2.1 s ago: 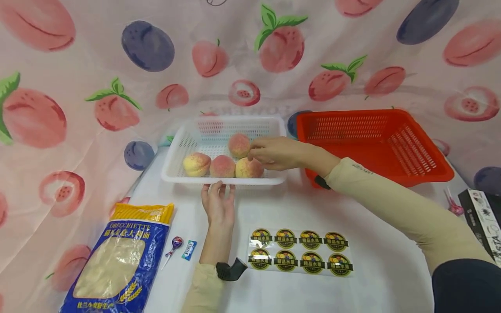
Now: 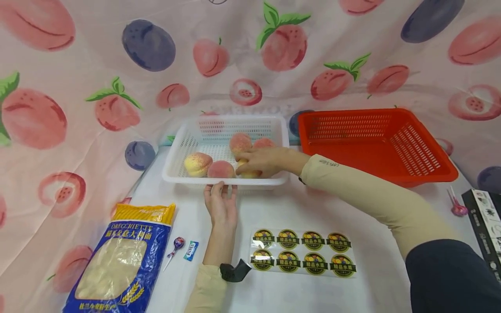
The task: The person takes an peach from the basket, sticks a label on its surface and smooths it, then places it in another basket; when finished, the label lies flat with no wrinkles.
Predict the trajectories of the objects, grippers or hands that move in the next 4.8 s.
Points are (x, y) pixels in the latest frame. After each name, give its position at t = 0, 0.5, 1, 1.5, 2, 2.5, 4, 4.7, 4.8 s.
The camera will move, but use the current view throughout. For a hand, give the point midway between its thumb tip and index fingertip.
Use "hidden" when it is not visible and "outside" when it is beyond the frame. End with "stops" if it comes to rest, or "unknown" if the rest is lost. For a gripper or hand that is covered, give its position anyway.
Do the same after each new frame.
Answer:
pink and yellow peach: (249, 169) (253, 163) (262, 159) (281, 162) (295, 174) (299, 194) (299, 203) stops
left hand: (220, 179) (220, 179) (221, 179) (221, 179) (222, 179) (225, 180) (266, 209) (266, 219) (267, 227)
right hand: (248, 176) (253, 169) (261, 167) (278, 168) (292, 178) (296, 196) (296, 203) (299, 201) (303, 201)

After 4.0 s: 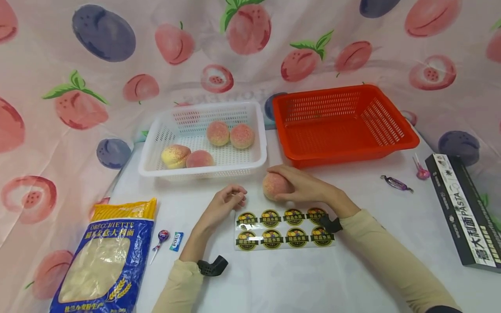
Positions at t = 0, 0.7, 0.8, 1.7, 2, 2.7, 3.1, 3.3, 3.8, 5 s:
sheet of black and gold stickers: (283, 228) (283, 228) (284, 227) (296, 225) (306, 228) stops
round black and gold sticker: (247, 221) (247, 221) (247, 220) (260, 218) (270, 220) (271, 221) (268, 218) (269, 219) (268, 220) (272, 204)
left hand: (245, 194) (246, 204) (247, 211) (260, 214) (270, 215) (266, 210) (265, 208) (265, 208) (264, 209) (265, 203)
right hand: (273, 185) (276, 183) (280, 183) (298, 204) (292, 208) (286, 208) (275, 214) (275, 215) (276, 217) (283, 206)

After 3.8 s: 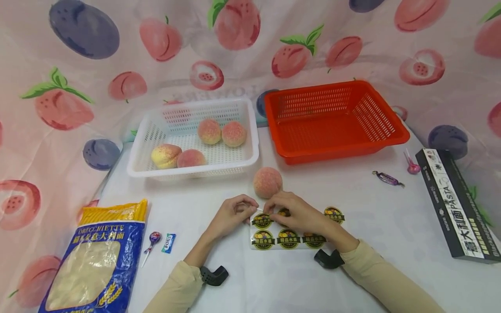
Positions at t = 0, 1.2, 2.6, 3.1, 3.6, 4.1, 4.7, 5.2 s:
round black and gold sticker: (261, 219) (265, 203) (269, 190) (268, 189) (263, 193) (264, 194) stops
left hand: (257, 208) (258, 202) (260, 189) (263, 181) (265, 181) (267, 179) (265, 186) (267, 185)
right hand: (269, 215) (276, 204) (279, 190) (279, 184) (274, 182) (270, 183) (273, 179) (280, 178)

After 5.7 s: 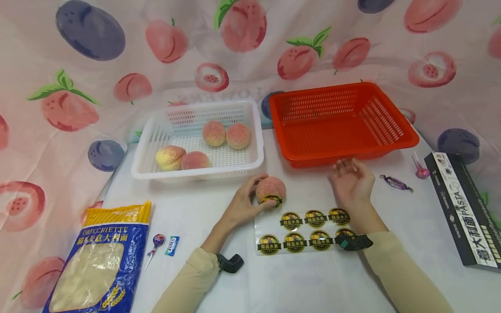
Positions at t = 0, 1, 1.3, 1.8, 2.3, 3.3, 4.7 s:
pink and yellow peach: (271, 191) (271, 193) (271, 193) (274, 193) (275, 193) (301, 128) (308, 147)
round black and gold sticker: (272, 201) (272, 199) (273, 199) (279, 199) (280, 199) (305, 130) (320, 149)
left hand: (272, 189) (279, 201) (278, 200) (284, 200) (282, 197) (307, 135) (296, 135)
right hand: (351, 160) (363, 155) (361, 153) (362, 152) (361, 153) stops

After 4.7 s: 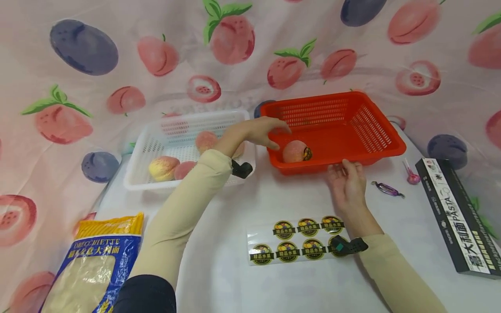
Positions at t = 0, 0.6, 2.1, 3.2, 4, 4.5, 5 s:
left hand: (286, 142) (271, 142) (226, 178) (181, 194) (186, 183) stops
right hand: (347, 161) (347, 162) (375, 158) (263, 152) (210, 166) (188, 170) (187, 167)

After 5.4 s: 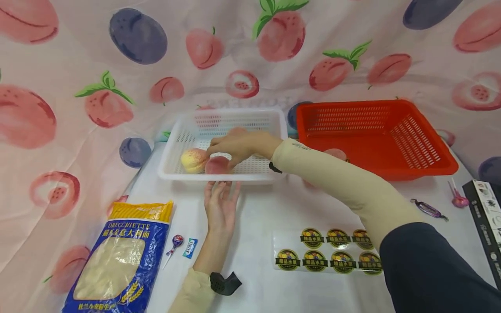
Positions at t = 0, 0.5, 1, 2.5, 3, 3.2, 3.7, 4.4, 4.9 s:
pink peach: (218, 166) (215, 165) (216, 166) (232, 156) (251, 158) (263, 162) (290, 182) (303, 202) (304, 203)
left hand: (221, 179) (224, 178) (222, 179) (223, 180) (224, 179) (224, 179) (225, 178) (234, 183) (262, 195)
right hand: (218, 165) (218, 169) (217, 172) (229, 162) (250, 164) (262, 169) (289, 191) (301, 207) (304, 208)

